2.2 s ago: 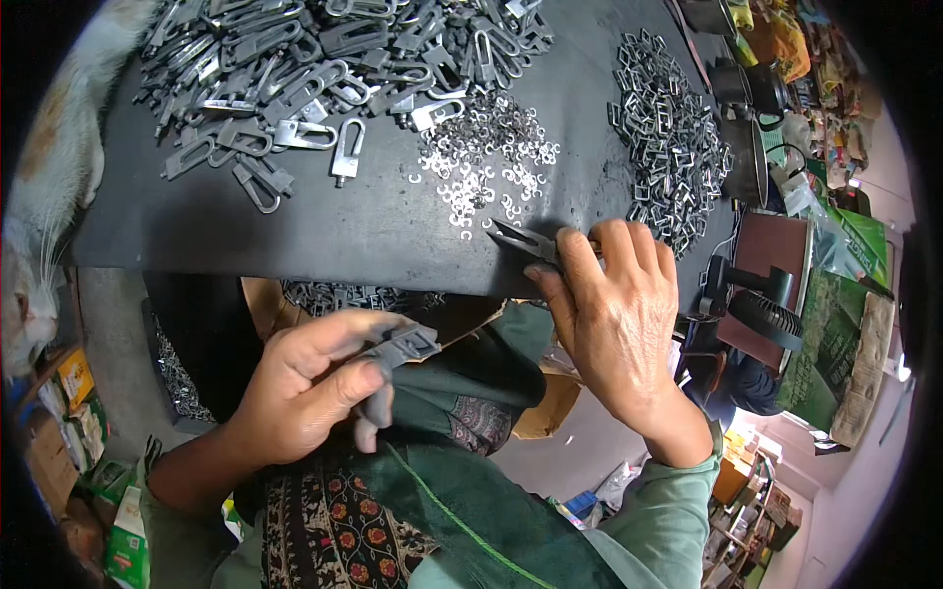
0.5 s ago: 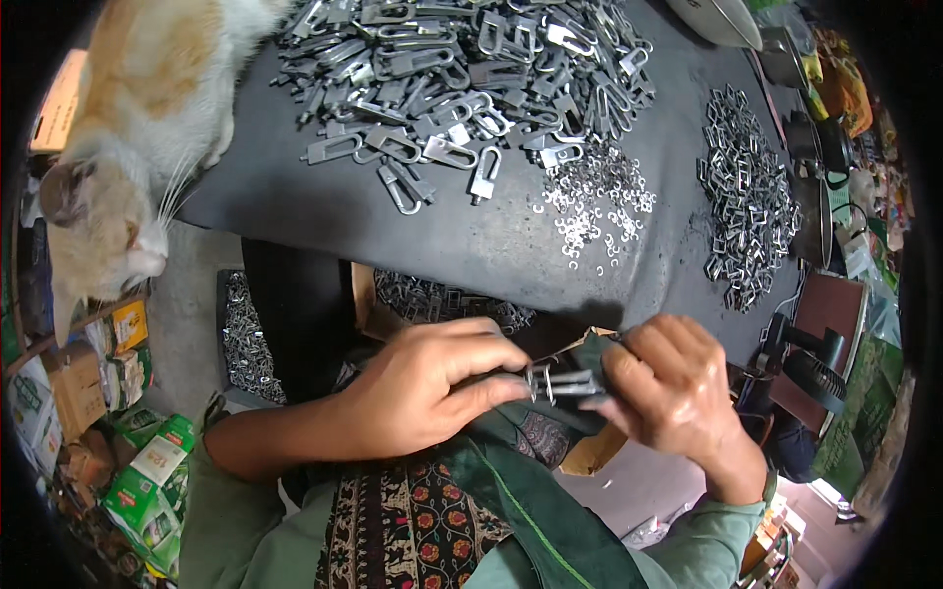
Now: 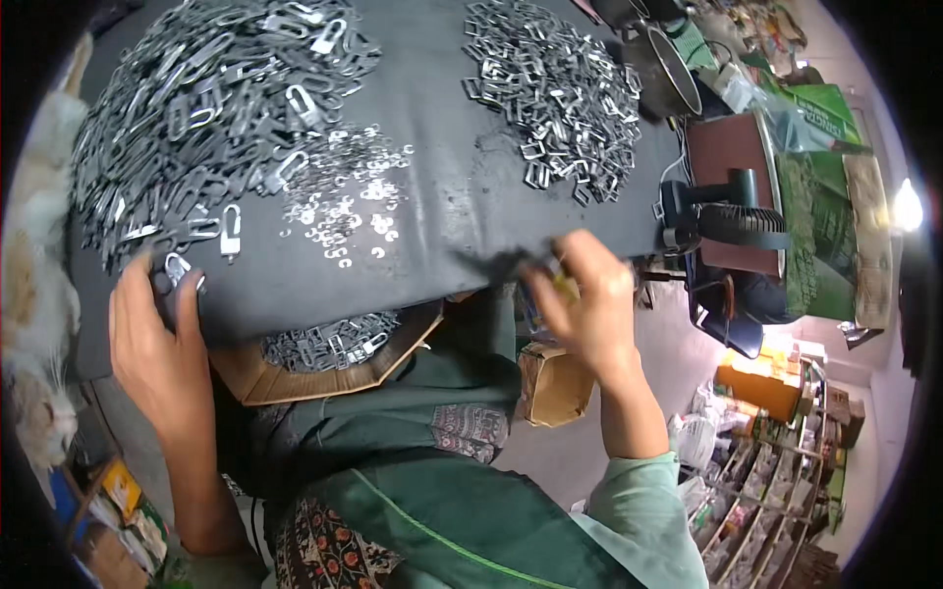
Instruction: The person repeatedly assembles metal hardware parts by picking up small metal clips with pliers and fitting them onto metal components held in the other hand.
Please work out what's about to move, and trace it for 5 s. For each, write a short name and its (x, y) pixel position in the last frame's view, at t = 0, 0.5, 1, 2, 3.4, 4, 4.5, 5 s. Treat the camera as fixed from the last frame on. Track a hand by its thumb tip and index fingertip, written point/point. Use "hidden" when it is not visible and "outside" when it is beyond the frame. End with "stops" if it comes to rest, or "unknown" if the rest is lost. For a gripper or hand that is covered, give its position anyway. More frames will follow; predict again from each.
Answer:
yellow-handled pliers: (551, 271) (555, 170) (557, 167) (432, 397) (407, 225) (410, 305) (435, 344) (557, 181)
metal snap hook body: (178, 271) (204, 291) (240, 375) (389, 376) (348, 368) (346, 357) (366, 374) hidden
rectangular metal loop: hidden hidden hidden (419, 371) (369, 362) (369, 352) (390, 372) hidden
small C-shaped metal clip: hidden hidden hidden hidden (370, 257) (366, 343) hidden hidden
left hand: (177, 273)/(145, 252) (200, 302)/(185, 270) (249, 375)/(254, 357) (381, 384)/(383, 372) (352, 381)/(365, 359) (344, 372)/(367, 355) (366, 389)/(377, 371) (334, 360)/(345, 340)
right hand: (532, 270)/(554, 260) (548, 183)/(574, 198) (554, 185)/(580, 199) (438, 376)/(429, 361) (443, 224)/(413, 188) (435, 320)/(426, 245) (457, 358)/(465, 313) (552, 193)/(578, 207)

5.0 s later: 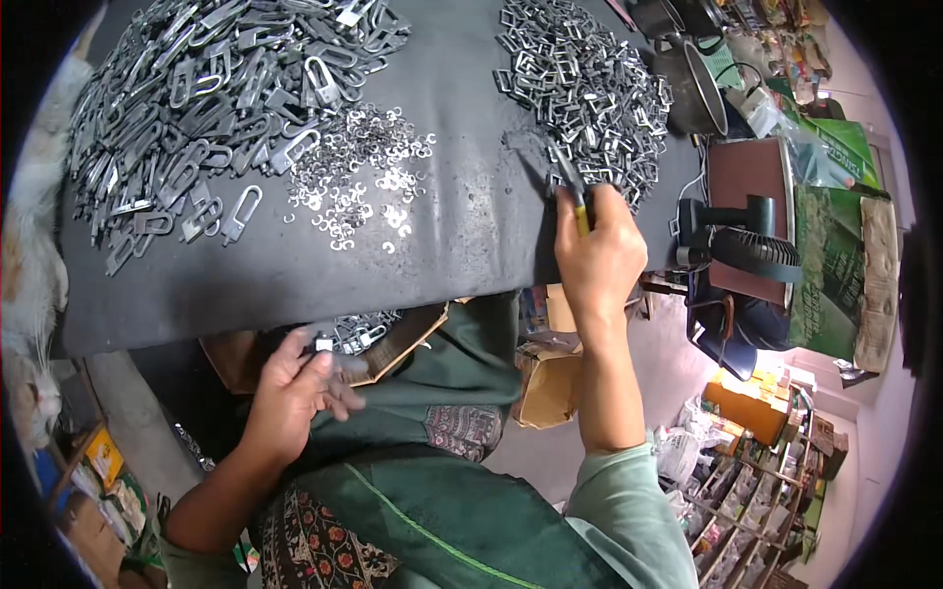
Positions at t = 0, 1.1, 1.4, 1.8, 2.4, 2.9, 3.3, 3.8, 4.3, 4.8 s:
yellow-handled pliers: (573, 183) (445, 355) (454, 360) (456, 418) (475, 219) (450, 210) (440, 249) (432, 329) (439, 331) (451, 357)
metal snap hook body: (333, 358) (387, 382) (389, 383) (400, 412) (344, 399) (344, 406) (337, 368) (345, 361) (349, 358) (348, 388)
rectangular metal loop: hidden (407, 357) (410, 358) (436, 400) (375, 391) (373, 409) (363, 367) (373, 358) (374, 355) (377, 384)
small C-shaped metal clip: hidden hidden hidden hidden hidden (395, 210) (381, 262) (370, 351) hidden hidden
left hand: (325, 354)/(337, 332) (378, 386)/(393, 375) (383, 387)/(400, 383) (395, 416)/(407, 417) (345, 408)/(371, 393) (354, 422)/(371, 401) (342, 389)/(356, 373) (350, 373)/(362, 352) (355, 371)/(369, 345) (364, 403)/(378, 382)
right hand: (566, 195)/(592, 212) (419, 370)/(431, 359) (430, 382)/(436, 366) (445, 414)/(442, 392) (470, 259)/(500, 224) (469, 238)/(479, 200) (468, 271)/(486, 232) (450, 368)/(459, 289) (458, 360)/(461, 305) (468, 380)/(476, 332)

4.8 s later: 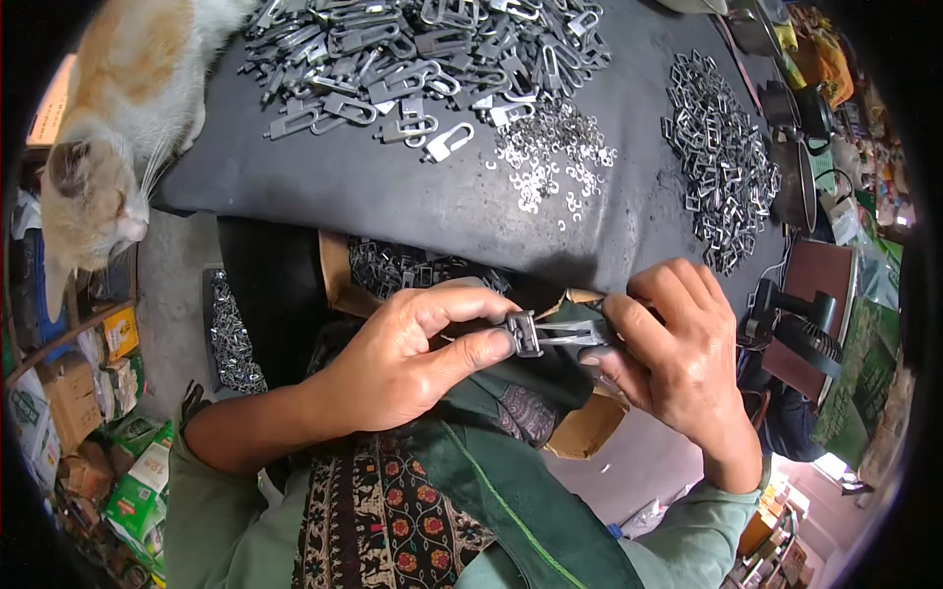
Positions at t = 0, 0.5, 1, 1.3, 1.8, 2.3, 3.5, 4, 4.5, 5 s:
yellow-handled pliers: (589, 333) (585, 348) (578, 336) (568, 362) (623, 304) (698, 205) (574, 344) (625, 229) (612, 221) (596, 294)
metal snap hook body: (495, 330) (501, 352) (501, 337) (495, 364) hidden hidden hidden hidden hidden hidden
metal snap hook body: hidden hidden hidden hidden hidden (300, 118) (510, 333) (499, 313) (497, 309) (506, 299)
rectangular metal loop: (525, 334) (527, 359) (525, 342) (526, 364) hidden hidden hidden hidden hidden hidden
rectangular metal loop: hidden hidden hidden hidden hidden hidden (549, 323) (532, 306) (525, 321) (533, 307)
small C-shaped metal clip: hidden hidden hidden hidden hidden hidden hidden hidden (567, 202) (533, 299)
left hand: (511, 346)/(521, 334) (521, 363)/(528, 367) (511, 351)/(522, 352) (405, 246)/(408, 195) (382, 91)/(420, 54) (268, 151)/(291, 98) (521, 350)/(529, 343) (497, 323)/(521, 301) (497, 324)/(511, 313) (512, 308)/(521, 298)
right hand: (593, 357)/(620, 316) (596, 358)/(614, 315) (578, 351)/(602, 310) (562, 382)/(586, 342) (619, 323)/(644, 310) (699, 220)/(714, 216) (568, 351)/(585, 335) (613, 262)/(644, 236) (615, 248)/(640, 231) (599, 319)/(631, 266)

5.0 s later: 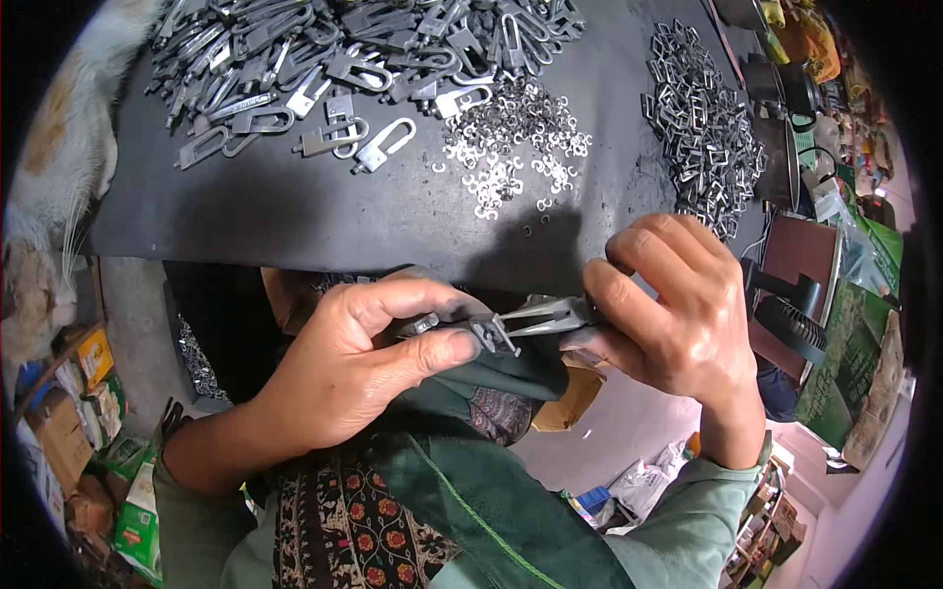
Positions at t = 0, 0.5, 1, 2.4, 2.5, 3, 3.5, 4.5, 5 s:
yellow-handled pliers: (569, 314) (572, 339) (709, 249) (545, 370) (543, 339) (587, 231) (569, 306) (513, 344) (689, 259)
metal snap hook body: hidden hidden (376, 326) (505, 365) (499, 361) (462, 363) (463, 326) (429, 341) hidden
rectangular metal loop: hidden hidden hidden hidden (517, 347) (495, 362) (492, 330) (456, 340) hidden
small C-shaped metal clip: (526, 230) (526, 230) (526, 230) (526, 230) (526, 230) (527, 230) (508, 319) hidden hidden
left hand: (473, 341)/(483, 322) (482, 350)/(489, 330) (363, 316)/(382, 286) (497, 375)/(504, 359) (487, 366)/(495, 348) (476, 377)/(493, 359) (469, 348)/(480, 334) (380, 136)/(352, 79) (295, 163)/(324, 93)
right hand: (572, 342)/(610, 281) (570, 363)/(608, 323) (694, 253)/(706, 260) (524, 388)/(545, 367) (520, 376)/(546, 365) (598, 252)/(617, 218) (581, 319)/(609, 270) (523, 368)/(551, 339) (677, 269)/(694, 266)

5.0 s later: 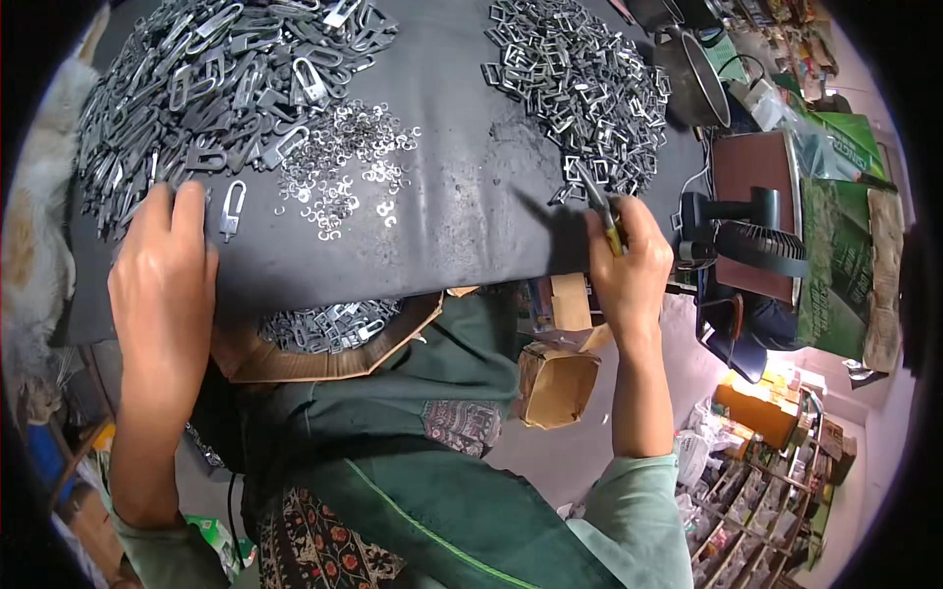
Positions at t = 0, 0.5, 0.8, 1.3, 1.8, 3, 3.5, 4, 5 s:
yellow-handled pliers: (601, 209) (573, 184) (578, 192) (450, 280) (437, 312) (458, 219) (449, 189) (436, 277) (433, 339)
metal snap hook body: hidden hidden hidden (277, 310) (358, 343) (358, 367) (343, 361) (335, 334) (344, 360)
rectangular metal loop: hidden hidden hidden (411, 290) (395, 322) (391, 356) (372, 358) (364, 330) (373, 361)
small C-shaped metal clip: hidden hidden hidden hidden hidden hidden (400, 208) (385, 301) hidden
left hand: (192, 240)/(191, 181) (210, 225)/(202, 176) (192, 224)/(192, 182) (296, 315)/(293, 288) (359, 350)/(373, 353) (354, 384)/(380, 351) (353, 374)/(356, 354) (339, 347)/(355, 332) (342, 376)/(351, 352)
right hand: (592, 224)/(608, 214) (591, 202)/(594, 187) (590, 206)/(598, 192) (409, 310)/(420, 297) (405, 331)/(409, 319) (463, 267)/(487, 214) (474, 206)/(466, 168) (452, 291)/(459, 232) (435, 354)/(458, 301)

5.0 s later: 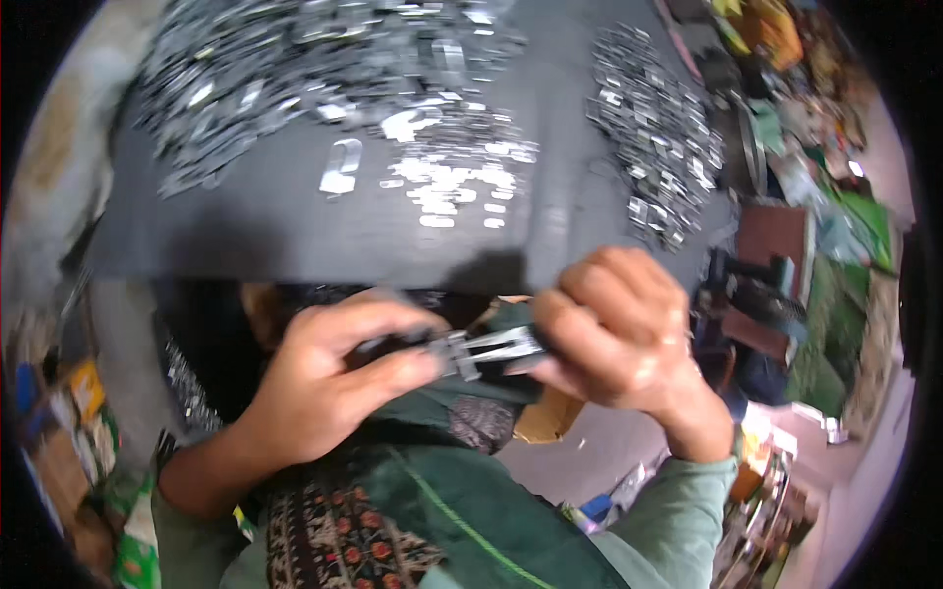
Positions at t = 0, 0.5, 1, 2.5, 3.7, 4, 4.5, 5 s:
yellow-handled pliers: (525, 343) (644, 212) (584, 283) (535, 350) (516, 329) (514, 325) (521, 249) (539, 244)
metal snap hook body: hidden (352, 321) (444, 344) (465, 362) (419, 344) (429, 337) (422, 318) (422, 344)
rectangular metal loop: hidden hidden (540, 286) (491, 353) (445, 345) (454, 340) (449, 317) (449, 347)
left hand: (431, 366)/(435, 343) (347, 330)/(359, 298) (443, 367)/(456, 315) (464, 394)/(472, 392) (430, 361)/(443, 348) (440, 353)/(454, 338) (435, 337)/(434, 314) (438, 361)/(439, 349)
right hand: (523, 357)/(555, 312) (637, 224)/(656, 239) (543, 295)/(564, 296) (490, 386)/(504, 356) (520, 347)/(536, 293) (509, 350)/(534, 301) (537, 272)/(553, 241) (551, 267)/(564, 232)

